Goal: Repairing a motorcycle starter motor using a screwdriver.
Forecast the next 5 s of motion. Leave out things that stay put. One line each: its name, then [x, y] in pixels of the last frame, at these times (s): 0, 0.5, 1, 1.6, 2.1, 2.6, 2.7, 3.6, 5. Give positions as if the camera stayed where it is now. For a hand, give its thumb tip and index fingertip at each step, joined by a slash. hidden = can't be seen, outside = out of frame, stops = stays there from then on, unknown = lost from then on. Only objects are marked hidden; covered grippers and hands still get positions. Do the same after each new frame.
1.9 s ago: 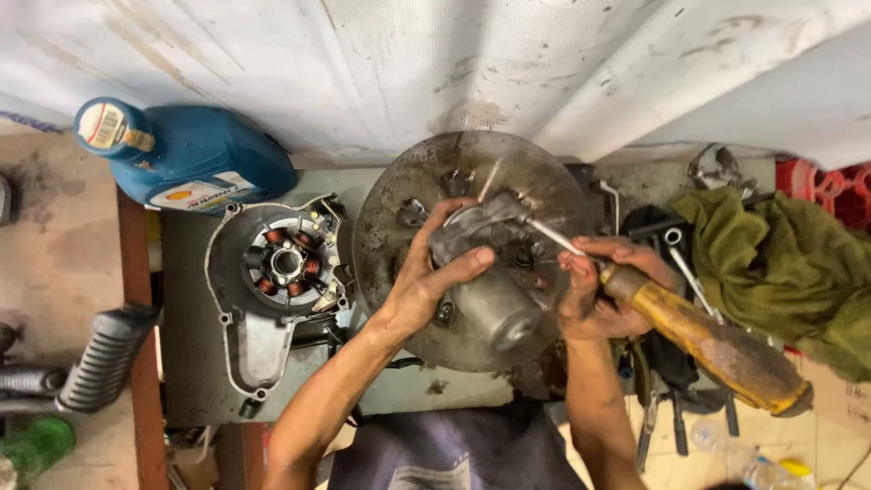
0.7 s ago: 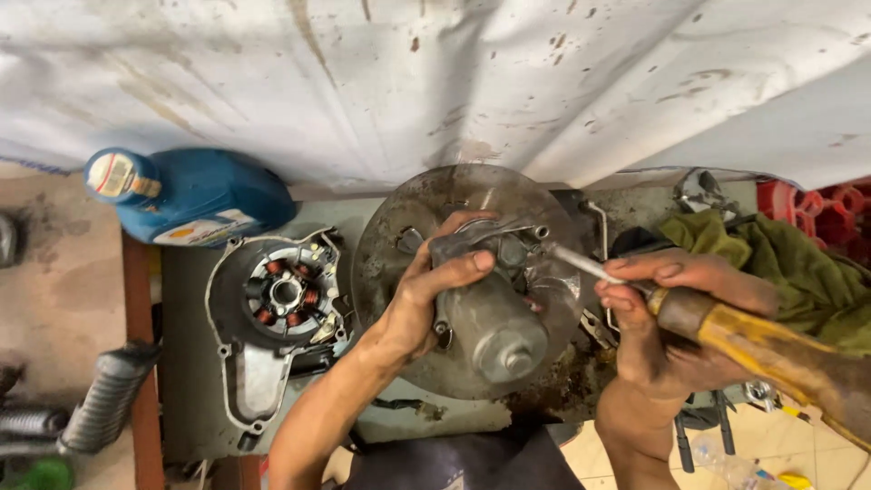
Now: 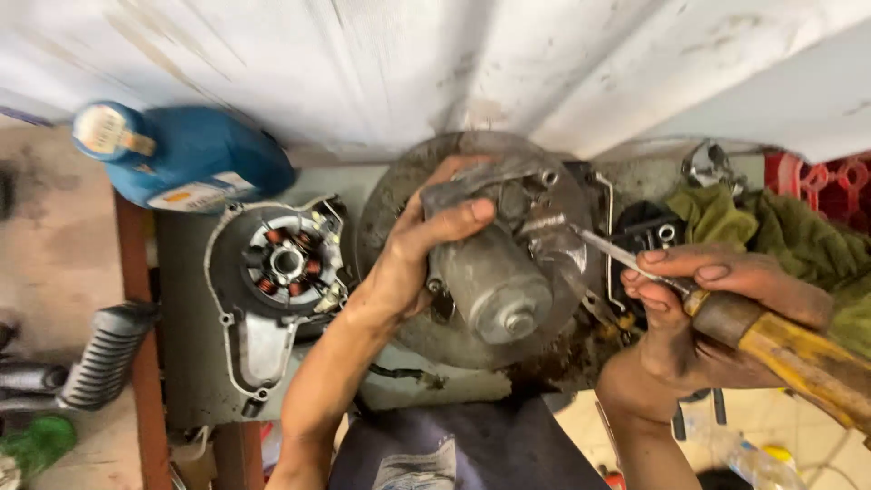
grey metal starter motor: [490, 259] [487, 270] [482, 260] [503, 271] [525, 284] [514, 272] [511, 271] [521, 268] [489, 275]
large yellow-handled screwdriver: [762, 335] [788, 359] [760, 338] [755, 324] [748, 333] [743, 321] [739, 317] [729, 321] [641, 341]
left hand: [479, 216]/[495, 167] [483, 222]/[500, 179] [473, 211]/[496, 177] [493, 233]/[514, 179] [501, 275]/[495, 190] [498, 269]/[490, 181] [496, 267]/[488, 179] [505, 237]/[516, 185] [470, 264]/[476, 208]
right hand: [661, 272]/[723, 273] [679, 300]/[760, 296] [635, 270]/[692, 264] [640, 244]/[709, 247] [635, 265]/[717, 263] [669, 299]/[698, 261] [701, 271]/[653, 259] [593, 242]/[692, 204] [553, 272]/[581, 259]

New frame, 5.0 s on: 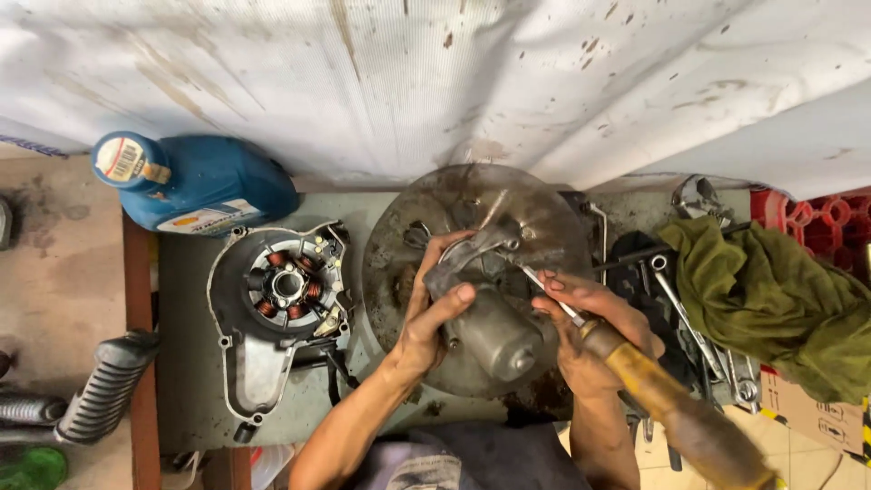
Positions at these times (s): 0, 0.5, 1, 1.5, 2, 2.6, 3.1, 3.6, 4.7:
grey metal starter motor: [487, 306] [492, 314] [488, 310] [482, 303] [474, 298] [466, 297] [470, 299] [469, 301] [471, 305]
large yellow-handled screwdriver: [637, 373] [667, 322] [659, 350] [643, 321] [604, 338] [640, 342] [620, 341] [599, 320] [595, 314]
left hand: [470, 296]/[474, 238] [464, 294]/[482, 243] [462, 299]/[473, 240] [452, 286]/[473, 237] [439, 271]/[466, 236] [434, 281]/[452, 230] [432, 279]/[459, 227] [434, 287]/[461, 224] [431, 292]/[460, 214]
right hand: [550, 301]/[577, 290] [545, 281]/[562, 266] [541, 281]/[567, 277] [520, 276]/[537, 260] [559, 323]/[568, 269] [634, 372]/[712, 339] [633, 365]/[602, 303] [585, 355]/[569, 280] [588, 355]/[571, 279]

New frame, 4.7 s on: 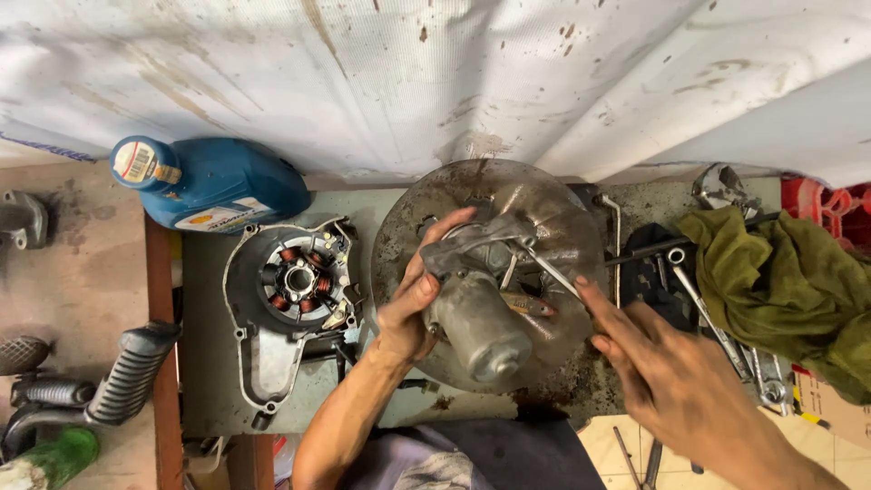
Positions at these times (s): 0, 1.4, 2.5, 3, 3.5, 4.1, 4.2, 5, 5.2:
grey metal starter motor: [476, 302] [473, 308] [480, 285] [473, 270] [484, 275] [463, 250] [455, 236] [485, 254] [494, 268]
large yellow-handled screwdriver: [606, 313] [573, 344] [580, 375] [562, 393] [610, 377] [589, 332] [561, 352] [632, 386] [631, 375]
left hand: [433, 288]/[468, 211] [405, 253]/[499, 227] [436, 276]/[452, 220] [427, 262]/[448, 202] [447, 282]/[466, 216] [405, 255]/[459, 211] [392, 255]/[435, 208] [432, 250]/[445, 218] [441, 237]/[465, 227]
right hand: [599, 355]/[581, 278] [576, 380]/[557, 299] [578, 389]/[551, 327] [571, 375]/[532, 335] [611, 377]/[591, 354] [587, 349]/[572, 327] [571, 366]/[562, 333] [702, 444]/[706, 405] [677, 410]/[660, 389]

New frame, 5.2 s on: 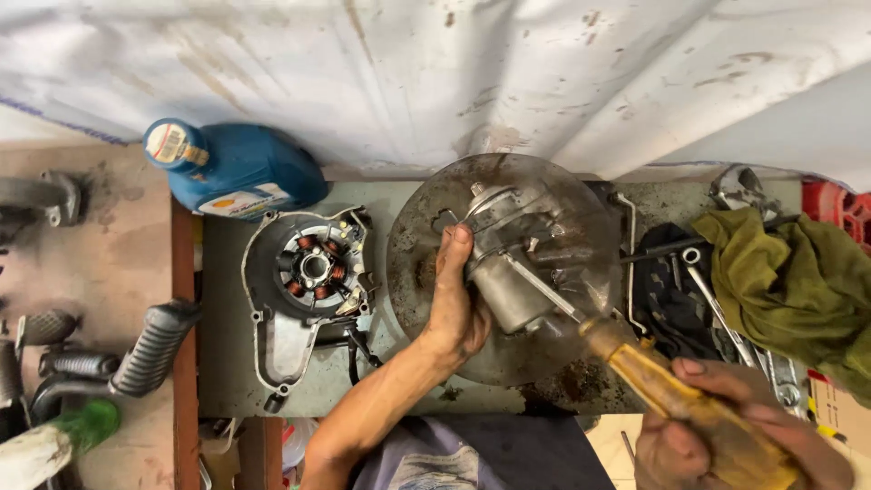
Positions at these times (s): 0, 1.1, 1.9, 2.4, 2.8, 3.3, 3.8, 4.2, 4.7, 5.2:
grey metal starter motor: [508, 261] [580, 328] [537, 307] [548, 312] [553, 319] [551, 327] [556, 324] [555, 312] [537, 294] [527, 275]
large yellow-handled screwdriver: [642, 370] [636, 438] [669, 401] [696, 383] [716, 375] [729, 392] [736, 375] [743, 342] [709, 320] [679, 286]
left hand: [457, 228]/[481, 221] [552, 433]/[548, 252] [528, 351]/[536, 257] [545, 346]/[542, 257] [540, 352]/[552, 265] [541, 357]/[552, 269] [542, 352]/[560, 271] [539, 346]/[556, 265] [517, 335]/[539, 249] [520, 311]/[523, 232]
right hand: [689, 405]/[672, 385] [649, 480]/[624, 441] [604, 352]/[581, 333] [677, 392]/[652, 337] [738, 400]/[688, 340] [757, 422]/[702, 356] [768, 399]/[703, 342] [761, 367]/[677, 308] [639, 323]/[741, 288] [691, 329]/[694, 275]

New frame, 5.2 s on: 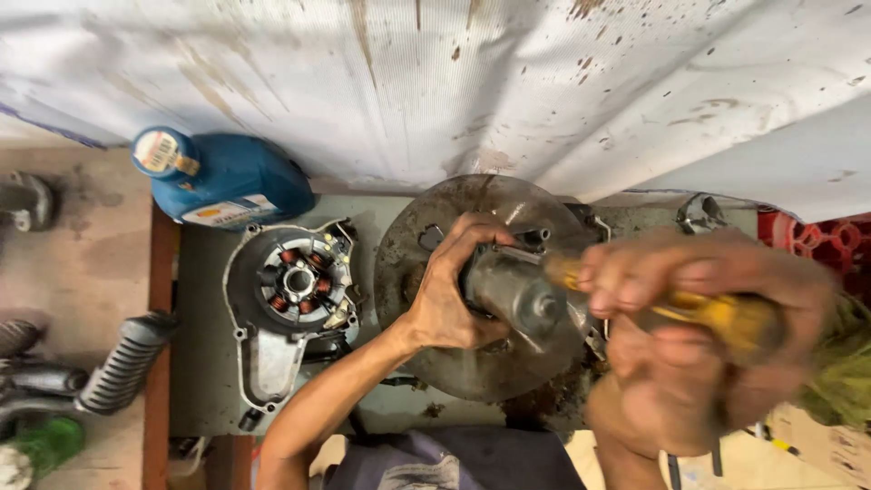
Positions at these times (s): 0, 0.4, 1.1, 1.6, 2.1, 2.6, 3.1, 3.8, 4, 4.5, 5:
grey metal starter motor: [512, 287] [520, 300] [504, 298] [515, 297] [545, 294] [512, 295] [509, 278] [512, 267] [519, 270] [525, 273] [531, 279]
large yellow-handled screwdriver: [660, 299] [661, 337] [625, 343] [622, 290] [650, 270] [677, 250] [704, 230] [738, 259] [745, 250] [744, 255] [754, 248]
left hand: [505, 323]/[508, 245] [511, 343]/[522, 259] [499, 334]/[505, 256] [504, 339]/[509, 254] [551, 337]/[556, 249] [527, 338]/[531, 253] [525, 321]/[519, 230] [520, 306]/[515, 219] [527, 306]/[520, 223] [534, 309]/[527, 223] [537, 314]/[527, 225]
right hand: [672, 339]/[673, 289] [756, 429]/[742, 381] [631, 392]/[663, 322] [615, 346]/[643, 273] [670, 302]/[622, 232] [660, 289]/[620, 232] [666, 288]/[689, 242] [635, 265]/[654, 222] [627, 273]/[665, 230] [630, 268]/[658, 249] [632, 251]/[664, 227]

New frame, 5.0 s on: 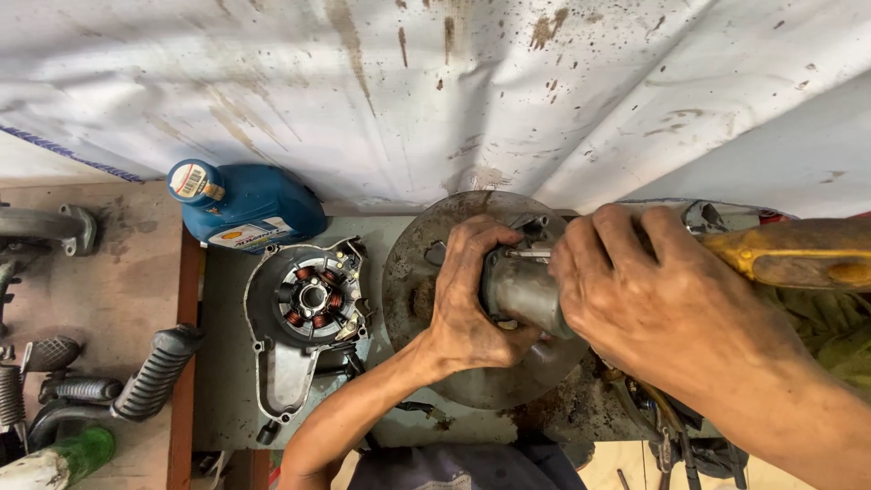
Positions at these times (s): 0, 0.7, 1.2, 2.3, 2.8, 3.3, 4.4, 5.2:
grey metal starter motor: [521, 289] [514, 288] [520, 288] [501, 281] [510, 283] [525, 291] [540, 307] [540, 304]
large yellow-handled screwdriver: [721, 253] [707, 249] [711, 234] [703, 257] [713, 231] [724, 221] [652, 250] [644, 274]
left hand: [530, 322]/[513, 238] [529, 331]/[517, 242] [533, 326]/[518, 241] [531, 320]/[505, 228] [529, 321]/[505, 231] [528, 322]/[507, 233] [543, 338]/[519, 240] [539, 340]/[520, 245]
right hand: [612, 260]/[639, 237] [612, 264]/[608, 242] [608, 258]/[600, 227] [587, 267]/[578, 236] [635, 260]/[585, 238] [628, 245]/[553, 222] [544, 279]/[542, 248] [546, 273]/[558, 262]

